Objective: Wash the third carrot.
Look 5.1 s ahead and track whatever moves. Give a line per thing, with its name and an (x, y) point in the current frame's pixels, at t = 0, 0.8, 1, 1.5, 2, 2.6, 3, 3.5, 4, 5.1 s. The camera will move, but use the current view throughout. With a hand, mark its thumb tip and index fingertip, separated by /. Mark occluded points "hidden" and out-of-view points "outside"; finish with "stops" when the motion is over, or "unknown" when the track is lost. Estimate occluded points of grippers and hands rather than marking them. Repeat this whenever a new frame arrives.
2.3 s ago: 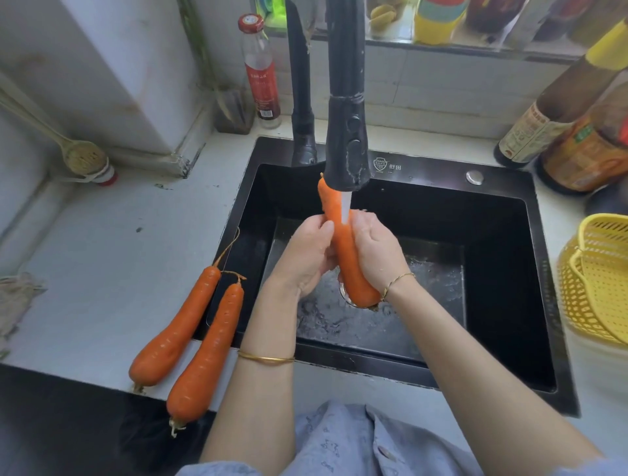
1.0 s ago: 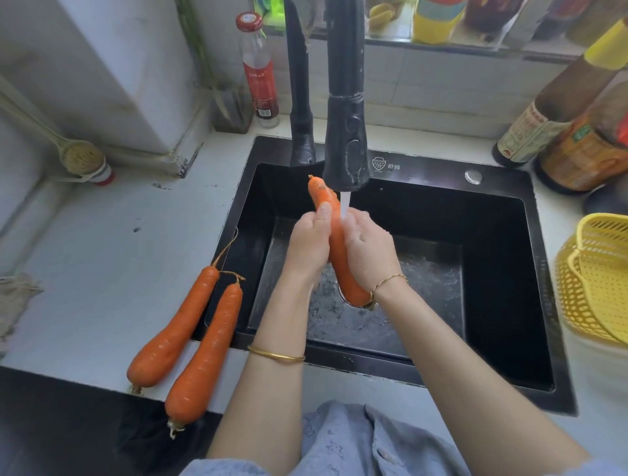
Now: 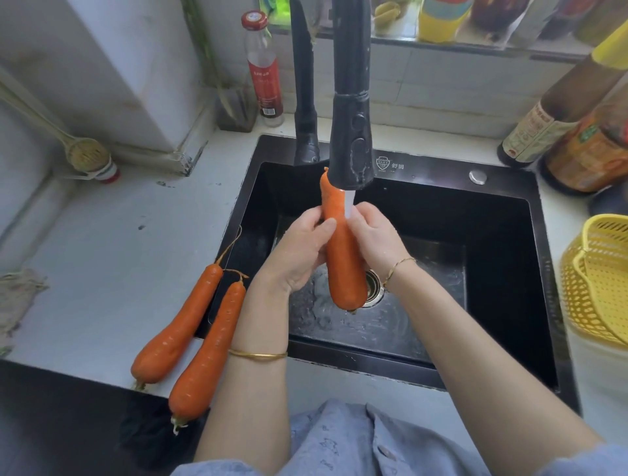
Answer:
left hand: (330, 222)/(336, 213) (330, 218)/(341, 209) (331, 219)/(342, 210) (331, 219)/(342, 209) (333, 220)/(341, 210) (328, 214)/(338, 208) (334, 213)/(343, 207) (343, 220)/(351, 211) (346, 219)/(340, 207) (345, 209)/(320, 197)
right hand: (351, 202)/(348, 222) (341, 223)/(342, 226) (337, 224)/(341, 228) (341, 228)/(336, 226) (342, 228)/(333, 227) (335, 231)/(338, 228) (337, 230)/(337, 225) (346, 228)/(338, 222) (340, 225)/(330, 218) (347, 218)/(338, 237)

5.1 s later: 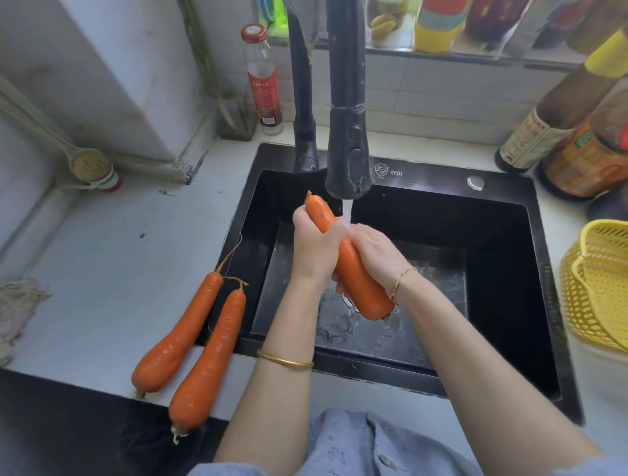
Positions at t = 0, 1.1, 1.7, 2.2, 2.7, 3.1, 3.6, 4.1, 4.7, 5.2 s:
large orange carrot: (349, 261) (375, 274) (369, 268) (364, 260) (360, 250) (356, 261) (354, 261) (349, 259) (337, 243) (343, 238)
left hand: (344, 217)/(319, 205) (351, 215)/(363, 221) (335, 205)/(363, 221) (344, 202)/(347, 220) (342, 194)/(345, 212) (332, 207)/(344, 219) (334, 190)/(343, 199) (328, 189)/(337, 200) (302, 180)/(314, 191) (304, 179)/(311, 181)
right hand: (346, 225)/(337, 244) (367, 243)/(357, 283) (347, 278)/(357, 269) (349, 270)/(354, 258) (348, 263)/(357, 257) (341, 275)/(344, 263) (333, 206)/(328, 243) (340, 230)/(328, 247) (346, 248)/(320, 229) (348, 240)/(332, 222)

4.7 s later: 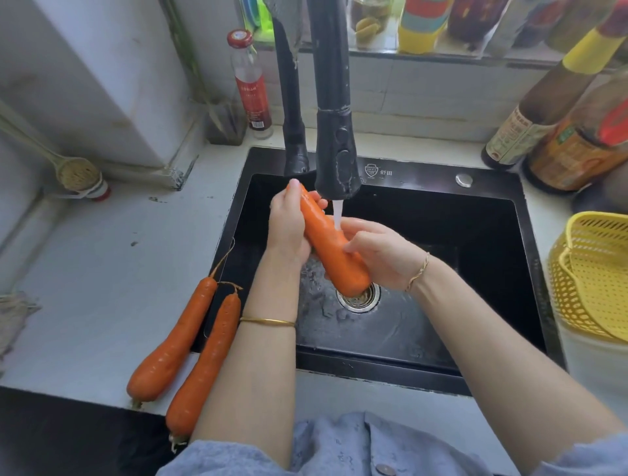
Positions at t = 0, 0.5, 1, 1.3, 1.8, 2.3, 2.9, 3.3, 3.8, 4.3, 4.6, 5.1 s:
large orange carrot: (330, 243) (335, 239) (338, 239) (338, 240) (327, 243) (325, 238) (324, 242) (327, 242) (329, 241) (328, 235) (332, 239) (345, 262)
left hand: (293, 183)/(305, 194) (294, 181)/(302, 183) (306, 177)/(311, 179) (309, 177)/(313, 177) (297, 183)/(300, 179) (296, 173)/(300, 172) (297, 176)/(301, 175) (307, 175)/(305, 172) (307, 176)/(303, 172) (289, 176)/(293, 183) (287, 192)/(299, 188) (327, 201)/(319, 214)
right hand: (338, 248)/(312, 231) (341, 241)/(324, 223) (346, 244)/(324, 221) (347, 244)/(323, 224) (328, 238)/(320, 233) (333, 234)/(329, 232) (330, 243)/(330, 244) (334, 240)/(332, 243) (337, 239)/(337, 241) (353, 222)/(346, 237) (342, 223)/(335, 234) (345, 228)/(331, 256)

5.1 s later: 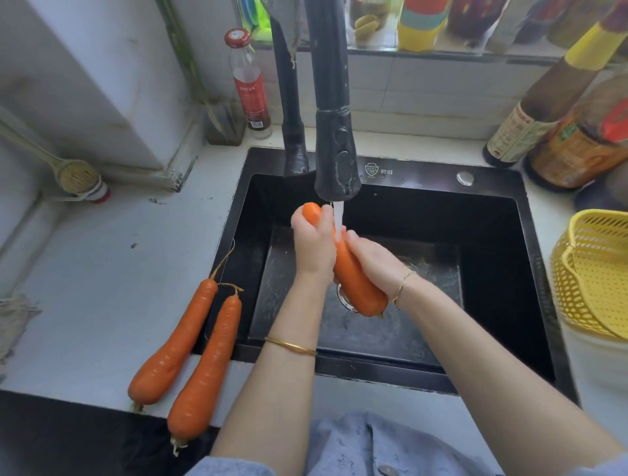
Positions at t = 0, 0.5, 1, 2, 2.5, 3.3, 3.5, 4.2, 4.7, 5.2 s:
large orange carrot: (345, 263) (353, 255) (348, 268) (347, 266) (359, 267) (369, 284) (363, 282) (361, 272) (353, 272) (362, 269)
left hand: (327, 201)/(320, 214) (344, 231)/(327, 202) (332, 212)/(315, 209) (305, 209)/(323, 209) (331, 214)/(340, 202) (345, 222)/(355, 215) (337, 220)/(347, 218) (344, 214)/(345, 205) (320, 196)/(335, 220) (362, 221)/(333, 199)
right hand: (345, 228)/(332, 257) (351, 219)/(331, 263) (350, 230)/(337, 276) (351, 230)/(341, 269) (360, 231)/(345, 280) (370, 245)/(352, 294) (368, 245)/(351, 292) (363, 234)/(348, 280) (357, 237)/(350, 273) (362, 230)/(347, 278)

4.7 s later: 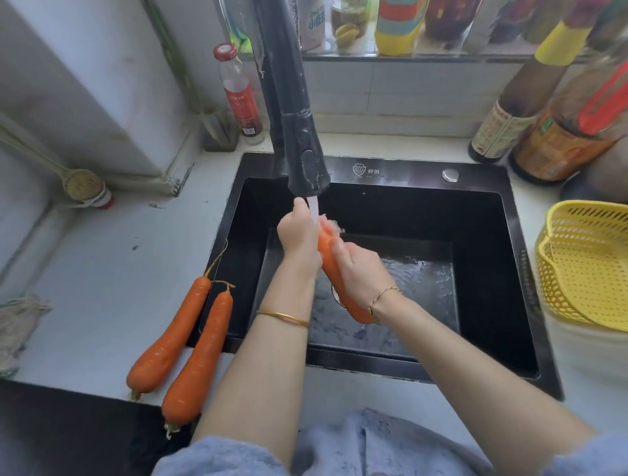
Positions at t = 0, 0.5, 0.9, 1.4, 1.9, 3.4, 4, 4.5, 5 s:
large orange carrot: (335, 266) (343, 263) (334, 265) (326, 263) (333, 252) (331, 249) (337, 245) (330, 252) (342, 256)
left hand: (302, 195)/(317, 217) (342, 218)/(316, 198) (304, 201)/(306, 204) (302, 206)/(302, 205) (330, 218)/(310, 213) (318, 222)/(305, 207) (322, 220)/(313, 203) (297, 209)/(306, 212) (304, 205)/(329, 206)
right hand: (336, 232)/(331, 267) (341, 226)/(329, 272) (337, 223)/(322, 256) (331, 229)/(319, 241) (342, 244)/(342, 227) (318, 254)/(333, 243) (324, 253)/(345, 247) (322, 256)/(336, 237) (325, 261)/(334, 262)

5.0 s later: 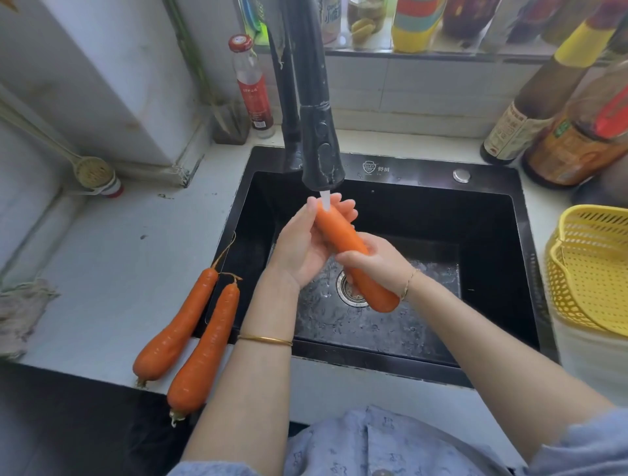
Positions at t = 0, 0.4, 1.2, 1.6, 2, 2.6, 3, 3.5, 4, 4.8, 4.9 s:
large orange carrot: (351, 252) (343, 253) (344, 257) (354, 266) (353, 268) (353, 260) (337, 244) (330, 246) (352, 248) (340, 254) (342, 251)
left hand: (316, 199)/(340, 201) (305, 196)/(319, 201) (314, 200)/(325, 190) (338, 225)/(338, 201) (322, 200)/(326, 200) (333, 194)/(330, 205) (321, 204)/(296, 200) (308, 189)/(319, 213) (352, 235)/(331, 207) (303, 182)/(316, 202) (312, 191)/(313, 198)
right hand: (335, 256)/(343, 258) (333, 229)/(332, 246) (332, 230)/(323, 245) (346, 218)/(334, 265) (344, 216)/(332, 262) (343, 220)/(332, 259) (343, 221)/(333, 250) (344, 224)/(339, 251) (349, 240)/(332, 265) (341, 234)/(330, 277) (337, 238)/(327, 270)

